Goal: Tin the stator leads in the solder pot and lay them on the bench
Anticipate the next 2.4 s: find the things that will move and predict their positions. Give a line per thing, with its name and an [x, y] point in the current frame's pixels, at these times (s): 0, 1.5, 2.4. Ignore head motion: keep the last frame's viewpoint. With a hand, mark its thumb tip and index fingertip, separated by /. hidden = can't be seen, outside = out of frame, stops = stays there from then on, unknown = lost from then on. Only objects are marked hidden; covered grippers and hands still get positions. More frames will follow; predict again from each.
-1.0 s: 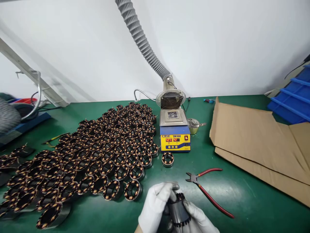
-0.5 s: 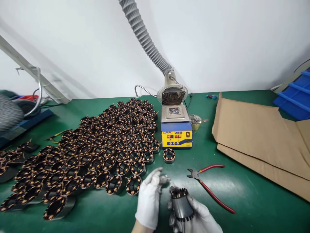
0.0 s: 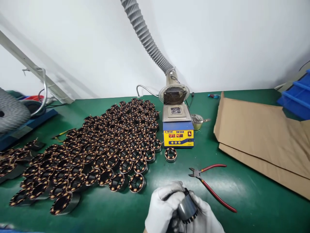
black stator with copper windings: [186, 207] [178, 201] [180, 203]
left hand: [181, 192]/[184, 193] [170, 182]/[171, 182] [177, 187]/[172, 179]
right hand: [189, 192]/[175, 195] [174, 207]/[178, 201] [173, 206]/[179, 202]

